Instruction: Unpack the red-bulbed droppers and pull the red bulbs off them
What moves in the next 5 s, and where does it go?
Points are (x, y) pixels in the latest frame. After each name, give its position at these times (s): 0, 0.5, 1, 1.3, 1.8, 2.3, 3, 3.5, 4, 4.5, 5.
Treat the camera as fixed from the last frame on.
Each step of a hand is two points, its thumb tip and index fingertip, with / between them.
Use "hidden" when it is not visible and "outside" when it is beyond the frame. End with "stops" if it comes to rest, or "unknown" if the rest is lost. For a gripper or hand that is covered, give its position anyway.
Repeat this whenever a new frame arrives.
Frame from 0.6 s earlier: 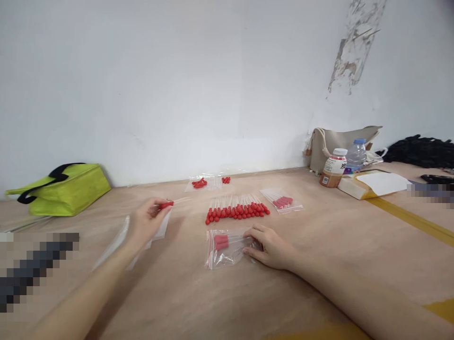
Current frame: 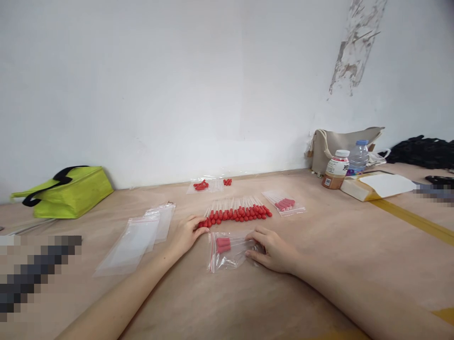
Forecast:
bunch of red-bulbed droppers: (228, 245) (228, 244) (228, 245) (228, 245) (228, 252) (226, 254) (208, 254) (198, 246) (158, 218) (188, 216) (192, 222)
left hand: (208, 228)/(208, 222) (208, 224)/(204, 220) (199, 228)/(198, 230) (214, 258)/(219, 250) (216, 252)/(220, 247) (223, 261)/(228, 255) (207, 261)/(214, 249) (199, 248)/(203, 240) (161, 222)/(163, 214) (190, 220)/(197, 215) (196, 226)/(196, 218)
right hand: (250, 254)/(247, 243) (250, 254)/(247, 243) (251, 254)/(247, 243) (250, 255)/(246, 242) (251, 255)/(242, 249) (250, 253)/(239, 250) (251, 255)/(242, 247) stops

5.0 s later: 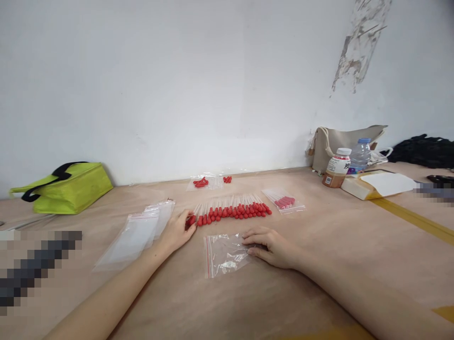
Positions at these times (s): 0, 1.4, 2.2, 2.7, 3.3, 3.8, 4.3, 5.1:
clear zip bag: (229, 254) (229, 259) (232, 259) (178, 258) (115, 257) (112, 263) stops
clear zip bag: (284, 199) (284, 199) (284, 199) (283, 199) (291, 193) (280, 239) (228, 251) (243, 256)
bunch of red-bulbed droppers: (284, 201) (284, 201) (284, 201) (283, 202) (291, 193) (270, 238) (222, 252) (236, 257)
left hand: (195, 223)/(196, 215) (202, 226)/(205, 216) (214, 264)/(209, 240) unknown
right hand: (251, 252)/(241, 245) (252, 255)/(238, 242) (252, 263)/(242, 243) (290, 199)/(300, 197) (299, 187)/(300, 191) (273, 248)/(280, 250) (227, 248)/(230, 251) (227, 236)/(217, 243)

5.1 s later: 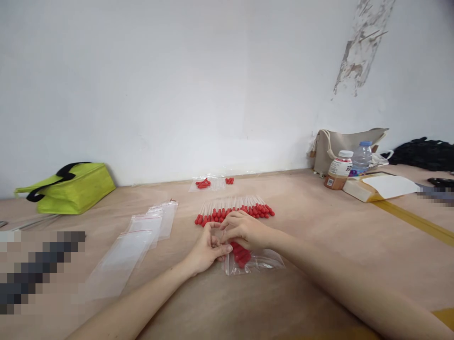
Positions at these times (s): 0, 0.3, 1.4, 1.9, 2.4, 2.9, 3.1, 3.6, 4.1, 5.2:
clear zip bag: (250, 257) (250, 259) (250, 261) (253, 267) (254, 270) (249, 268) (247, 269) (244, 263) (238, 253) (240, 247)
bunch of red-bulbed droppers: (243, 258) (243, 261) (242, 261) (246, 267) (247, 268) (242, 266) (241, 267) (234, 261) (234, 258) (237, 250)
small bunch of red-bulbed droppers: hidden hidden hidden hidden hidden hidden hidden (235, 245) (232, 243) (233, 236)
left hand: (234, 245)/(222, 230) (233, 248)/(222, 230) (229, 244)/(226, 228) (231, 251)/(226, 230) (231, 250)/(228, 230) (231, 244)/(225, 230) (231, 243)/(221, 230) (226, 240)/(225, 241) (217, 246)/(223, 242) (222, 249)/(227, 241)
right hand: (232, 237)/(222, 244) (229, 242)/(225, 247) (227, 242)/(220, 244) (234, 250)/(229, 244) (237, 244)/(232, 245) (234, 240)/(226, 246) (233, 240)/(222, 246) (231, 231)/(225, 230) (248, 274)/(240, 241) (253, 259)/(246, 254)

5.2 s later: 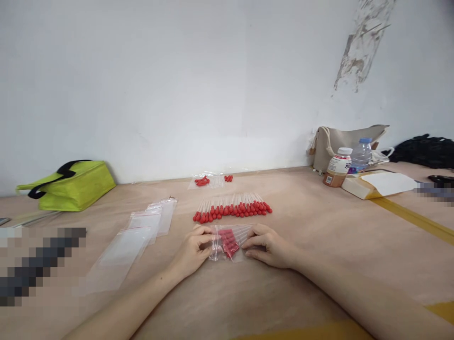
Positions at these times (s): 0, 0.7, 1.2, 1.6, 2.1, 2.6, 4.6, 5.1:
bunch of red-bulbed droppers: (233, 246) (229, 245) (224, 245) (221, 245) (198, 245) (185, 261) (202, 208) (198, 211)
left hand: (219, 245)/(224, 237) (229, 257)/(226, 246) (219, 252)/(223, 242) (222, 249)/(224, 244) (198, 249)/(199, 240) (189, 261)/(190, 262) (211, 203)/(206, 206) (209, 207)/(199, 208)

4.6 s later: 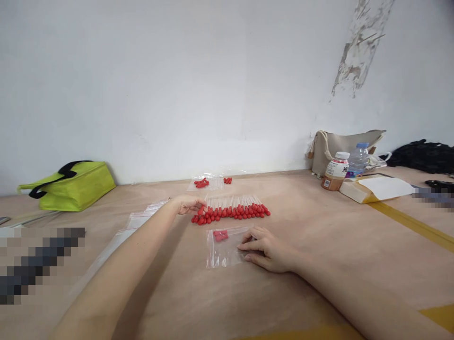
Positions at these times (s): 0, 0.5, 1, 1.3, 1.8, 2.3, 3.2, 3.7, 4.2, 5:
small bunch of red-bulbed droppers: (224, 235) (224, 235) (224, 236) (223, 236) (225, 236) (220, 241) (193, 222) (208, 199) (216, 210) hidden
left hand: (209, 204)/(204, 207) (208, 209)/(197, 209) (200, 215)/(197, 219) (211, 244)/(211, 244) (215, 249)/(220, 235) (215, 250)/(214, 243) (187, 221)/(187, 212) (206, 205)/(216, 202) (216, 213)/(224, 211) (214, 257)/(224, 240)

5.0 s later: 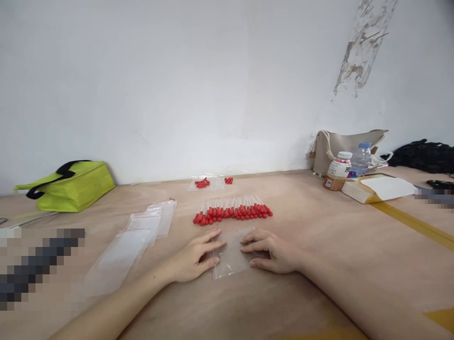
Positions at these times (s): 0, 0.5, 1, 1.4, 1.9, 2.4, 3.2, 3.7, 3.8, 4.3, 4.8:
clear zip bag: (231, 253) (215, 261) (106, 271) (111, 257) (114, 253) stops
row of red-bulbed droppers: (233, 212) (233, 212) (233, 212) (233, 212) (232, 212) (235, 211) (228, 209) (223, 210) stops
red dropper bulb: hidden hidden hidden hidden hidden hidden hidden (184, 220) (183, 219) (178, 202) (219, 225)
clear dropper tube: hidden hidden hidden hidden hidden hidden hidden hidden (189, 209) (185, 189) (229, 225)
left hand: (218, 259)/(227, 241) (206, 241)/(207, 224) (138, 233)/(139, 243) (163, 242)/(169, 225) (184, 224)/(183, 208) (224, 221)/(225, 208) (212, 223)/(207, 201) (198, 223)/(193, 210) (195, 221)/(191, 210) (182, 204)/(178, 198) (218, 227)/(224, 224)
right hand: (254, 267)/(241, 252) (248, 277)/(236, 256) (249, 273)/(238, 254) (252, 243)/(246, 236) (254, 219)/(256, 198) (248, 222)/(246, 199) (244, 220)/(246, 196) (248, 235)/(243, 220) (249, 235)/(243, 219) (249, 232)/(243, 214) (233, 230)/(232, 221)

